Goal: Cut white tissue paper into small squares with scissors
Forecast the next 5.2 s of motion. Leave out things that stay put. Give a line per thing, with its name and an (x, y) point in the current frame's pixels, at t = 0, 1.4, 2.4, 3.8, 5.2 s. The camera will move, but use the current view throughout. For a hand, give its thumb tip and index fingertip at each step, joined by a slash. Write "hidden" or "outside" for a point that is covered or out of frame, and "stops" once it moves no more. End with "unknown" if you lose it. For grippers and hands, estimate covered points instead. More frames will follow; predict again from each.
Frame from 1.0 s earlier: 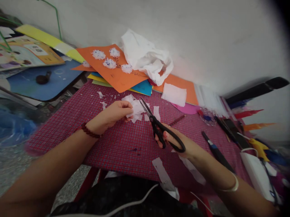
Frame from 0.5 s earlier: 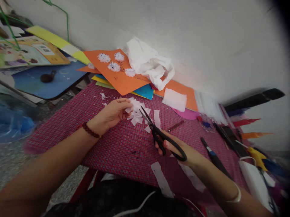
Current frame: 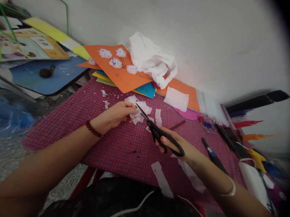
black-handled scissors: (152, 127) (154, 121) (217, 133) (159, 123) (156, 123)
white tissue strip: (137, 111) (135, 105) hidden hidden hidden
white tissue strip: (158, 118) (158, 118) (181, 123) (138, 115) (136, 114)
left hand: (139, 113)/(135, 114) (133, 110)/(135, 106) (169, 119)/(168, 120) (141, 116)/(137, 117) (141, 114)/(136, 115)
right hand: (159, 139)/(151, 135) (167, 133)/(153, 136) (224, 154)/(200, 136) (167, 135)/(156, 126) (161, 135)/(154, 130)

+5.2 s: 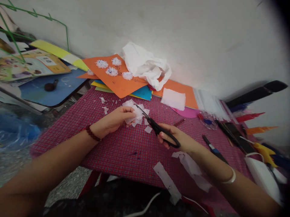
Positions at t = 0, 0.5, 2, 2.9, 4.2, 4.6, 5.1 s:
black-handled scissors: (153, 124) (156, 126) (152, 125) (156, 121) (165, 120) (207, 145) (215, 154)
white tissue strip: (131, 116) (132, 108) (132, 112) (130, 108) (129, 105) hidden hidden
white tissue strip: (167, 181) (167, 181) (167, 181) (167, 181) (167, 181) (167, 181) (175, 191)
left hand: (137, 117)/(133, 118) (134, 109)/(129, 109) (137, 117)/(132, 117) (133, 111)/(128, 111) (130, 104)/(129, 110) (160, 151)/(160, 153) (172, 185)/(172, 186)
right hand: (157, 134)/(151, 131) (163, 136)/(153, 132) (157, 136)/(152, 133) (161, 133)/(153, 130) (182, 130)/(161, 130) (237, 169)/(193, 150) (231, 171)/(206, 168)

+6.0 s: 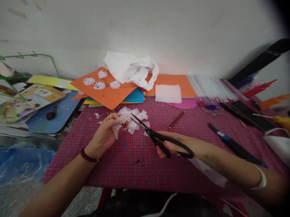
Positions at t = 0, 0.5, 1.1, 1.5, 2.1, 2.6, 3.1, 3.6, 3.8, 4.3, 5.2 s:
black-handled scissors: (152, 134) (151, 133) (152, 135) (151, 135) (150, 132) (154, 127) (149, 132) (149, 128) (149, 126) (147, 133) (152, 128)
white tissue strip: (121, 122) (124, 128) (130, 129) (130, 129) (128, 130) (125, 126) (124, 127) (123, 126) (124, 125) (125, 128) (122, 120)
left hand: (123, 121)/(118, 123) (129, 121)/(132, 123) (134, 127)/(134, 128) (134, 127)/(134, 128) (134, 125)/(133, 128) (130, 122)/(126, 124) (129, 122)/(127, 125) (127, 120)/(123, 123) (127, 120)/(124, 122) (130, 124)/(127, 127) (123, 118)/(121, 121)
right hand: (164, 145)/(152, 143) (153, 150)/(146, 132) (157, 154)/(148, 132) (158, 153)/(149, 131) (156, 148)/(146, 132) (158, 145)/(151, 128) (153, 149)/(146, 134) (160, 130)/(154, 137) (160, 131)/(154, 137) (153, 146)/(147, 138) (161, 141)/(156, 136)

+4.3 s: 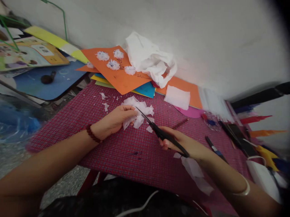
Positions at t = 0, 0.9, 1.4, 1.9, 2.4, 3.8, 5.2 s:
black-handled scissors: (155, 128) (161, 124) (155, 129) (152, 125) (157, 123) (176, 125) (213, 136)
white tissue strip: (131, 117) (131, 107) (132, 112) (132, 113) (134, 106) hidden hidden
white tissue strip: (192, 166) (192, 166) (192, 166) (192, 166) (192, 166) (192, 166) (180, 129)
left hand: (139, 114)/(135, 116) (134, 106)/(131, 108) (136, 109)/(133, 116) (136, 111)/(133, 118) (134, 109)/(131, 111) (143, 111)/(144, 98) (189, 130)/(181, 130)
right hand: (161, 143)/(152, 133) (170, 139)/(160, 134) (162, 141)/(153, 135) (155, 139)/(150, 132) (164, 137)/(159, 135) (199, 137)/(170, 137) (219, 153)/(202, 132)

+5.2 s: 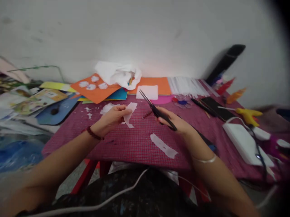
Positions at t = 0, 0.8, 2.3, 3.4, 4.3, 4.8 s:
black-handled scissors: (155, 110) (128, 114) (123, 115) (123, 117) (130, 108) (122, 114)
white tissue strip: (130, 113) (110, 112) (108, 114) (108, 111) stops
left hand: (133, 111)/(130, 113) (114, 108)/(113, 111) (110, 110)/(107, 111) (110, 108)/(108, 108) (105, 104)/(103, 104) (108, 105)/(105, 106)
right hand: (157, 120)/(151, 111) (128, 120)/(127, 116) (123, 122)/(124, 119) (123, 125)/(124, 121) (131, 116)/(131, 107) (123, 122)/(122, 116)

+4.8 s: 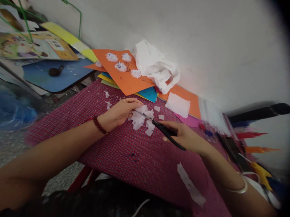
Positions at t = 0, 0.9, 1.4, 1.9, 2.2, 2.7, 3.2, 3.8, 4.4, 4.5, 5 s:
black-handled scissors: (158, 125) (165, 121) (159, 124) (170, 120) (163, 122) (159, 123) (161, 122) (170, 143) stops
white tissue strip: (140, 112) (143, 110) (144, 109) (139, 99) (146, 104) (145, 107) (144, 107) (144, 108) (150, 118) (151, 115) hidden
left hand: (144, 106)/(142, 106) (143, 110)/(139, 110) (144, 110)/(141, 110) (139, 101)/(135, 101) (145, 107)/(141, 107) (144, 110)/(142, 111) (144, 108)/(141, 110) (143, 108)/(141, 110) (149, 120)/(147, 124) (147, 118)/(145, 122) (139, 109)/(141, 98)
right hand: (161, 139)/(155, 126) (169, 132)/(162, 124) (162, 138)/(155, 124) (170, 133)/(168, 118) (166, 137)/(160, 122) (162, 137)/(155, 123) (164, 136)/(158, 123) (180, 152)/(172, 137) (148, 119)/(147, 115) (147, 116)/(150, 116) (183, 126)/(180, 117)

